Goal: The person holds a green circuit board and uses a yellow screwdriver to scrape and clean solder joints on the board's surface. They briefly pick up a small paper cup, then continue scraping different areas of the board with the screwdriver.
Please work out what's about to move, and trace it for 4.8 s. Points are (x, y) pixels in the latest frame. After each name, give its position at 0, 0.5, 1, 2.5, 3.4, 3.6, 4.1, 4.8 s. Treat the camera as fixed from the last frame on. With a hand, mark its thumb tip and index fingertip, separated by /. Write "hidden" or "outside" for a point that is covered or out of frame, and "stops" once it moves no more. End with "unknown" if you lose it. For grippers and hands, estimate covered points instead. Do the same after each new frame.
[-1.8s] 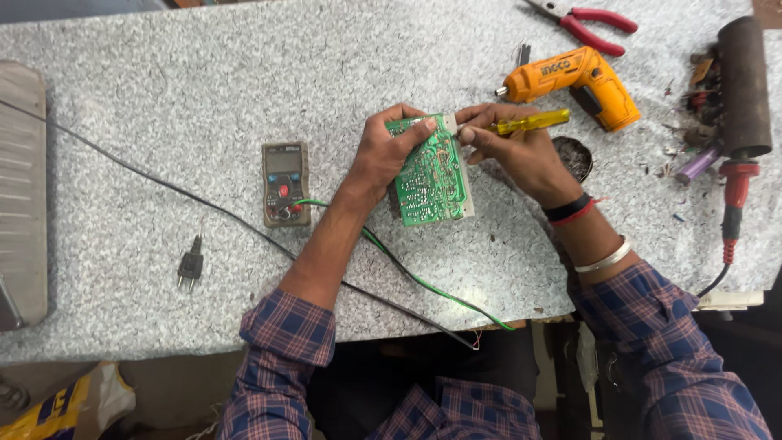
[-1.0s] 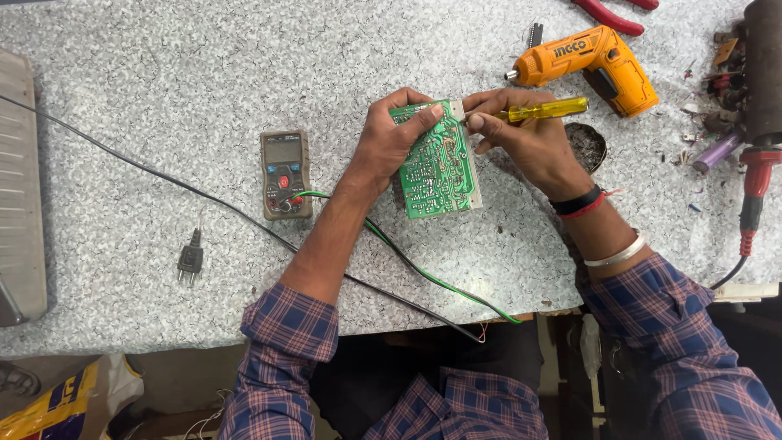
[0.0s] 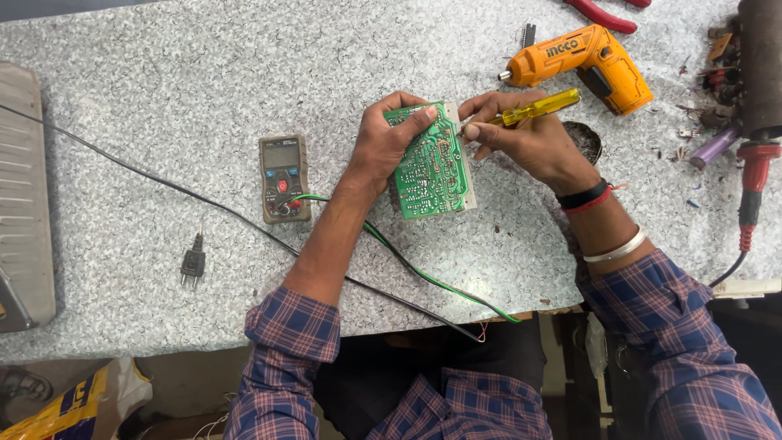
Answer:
right hand: (468, 132)/(468, 133) (468, 122)/(467, 127) (469, 139)/(469, 140) (470, 130)/(468, 132) (470, 127)/(469, 130) (470, 127)/(470, 129) (470, 117)/(466, 117) (474, 116)/(472, 119)

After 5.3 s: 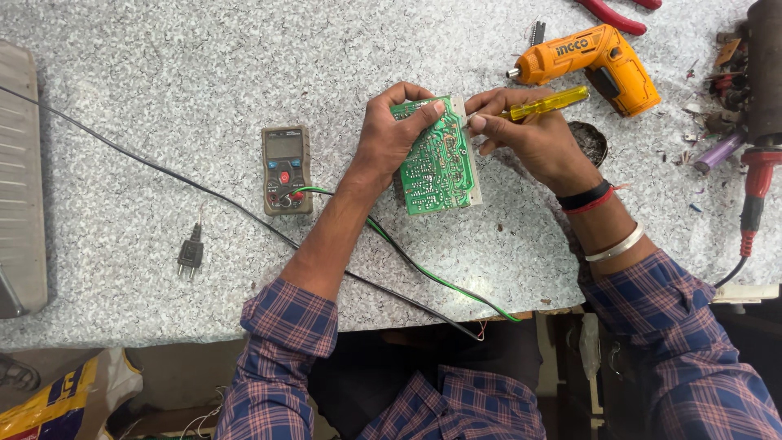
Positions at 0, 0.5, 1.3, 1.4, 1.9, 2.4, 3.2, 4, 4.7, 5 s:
right hand: (477, 123)/(476, 127) (479, 143)/(483, 145) (476, 137)/(479, 140) (476, 135)/(479, 138) (474, 131)/(476, 134) (476, 135)/(475, 136) (474, 139)/(474, 141) (472, 145)/(474, 145) (474, 141)/(478, 144) (474, 138)/(468, 130)

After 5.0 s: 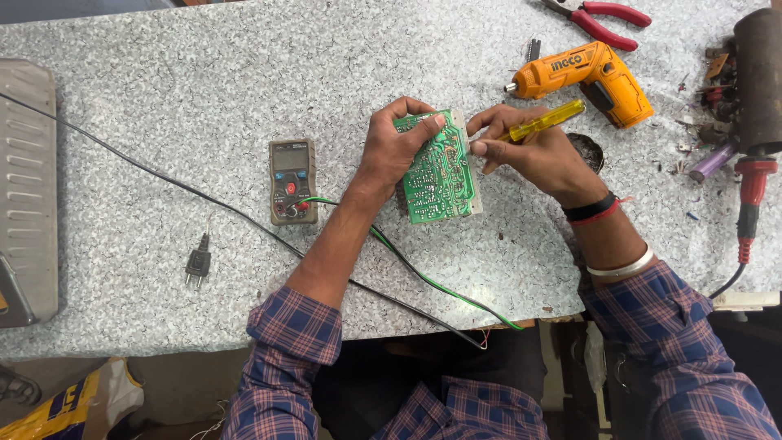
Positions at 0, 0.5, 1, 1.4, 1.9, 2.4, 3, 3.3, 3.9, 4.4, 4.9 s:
green circuit board: (437, 166) (438, 166) (435, 171) (417, 174) (432, 179) (443, 178) stops
yellow screwdriver: (527, 130) (525, 126) (519, 127) (504, 131) (523, 95) (510, 90) (499, 91) stops
left hand: (441, 118)/(436, 118) (442, 119)/(437, 118) (436, 122)/(430, 120) (424, 124)/(418, 119) (441, 135)/(435, 132) (453, 133)/(447, 130) (456, 136)/(449, 131) (458, 135)/(448, 126) (456, 135)/(440, 127) stops
right hand: (474, 149)/(468, 142) (476, 149)/(475, 149) (475, 147)/(476, 152) (465, 152)/(460, 149) (492, 127)/(531, 63) (487, 126)/(552, 42) (484, 120)/(541, 39) (483, 118)/(535, 40) (478, 115)/(504, 56) (478, 124)/(523, 40) (481, 117)/(530, 35)

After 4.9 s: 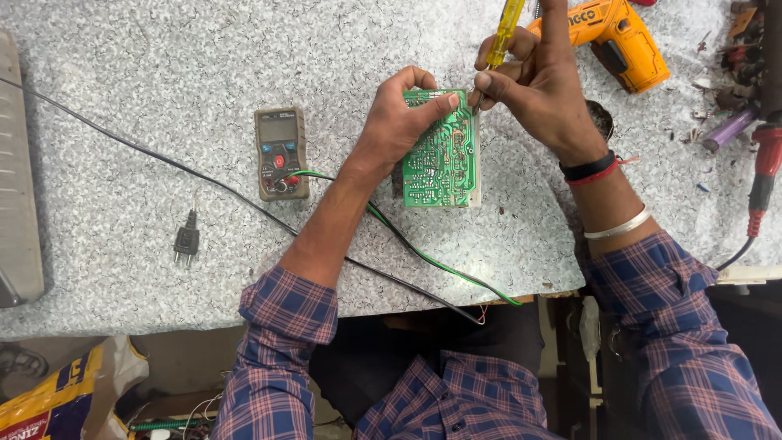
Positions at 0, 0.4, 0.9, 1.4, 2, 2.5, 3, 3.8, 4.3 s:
yellow screwdriver: (499, 49) (497, 51) (497, 48) (495, 54) (499, 50) (496, 53) (494, 62) (493, 65) (501, 62)

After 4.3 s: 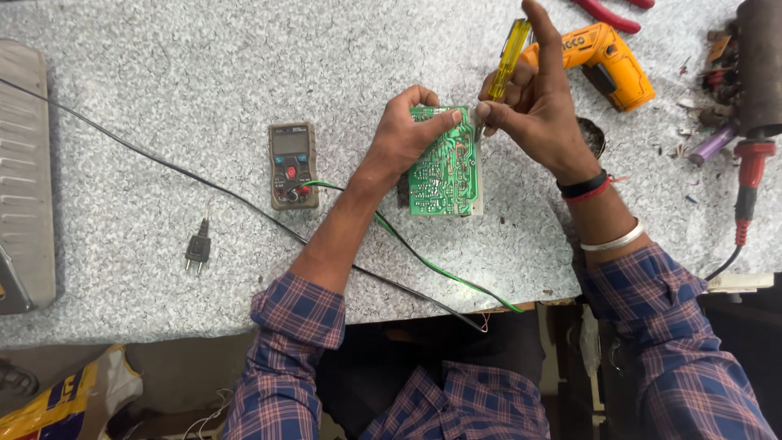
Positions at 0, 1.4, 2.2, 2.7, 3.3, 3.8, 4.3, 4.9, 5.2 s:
yellow screwdriver: (500, 83) (492, 96) (494, 95) (493, 100) (495, 102) (488, 111) (493, 105) stops
right hand: (482, 108)/(534, 13) (476, 123)/(517, 30) (476, 129)/(510, 35) (475, 133)/(509, 39) (480, 134)/(514, 39) (475, 140)/(503, 44) stops

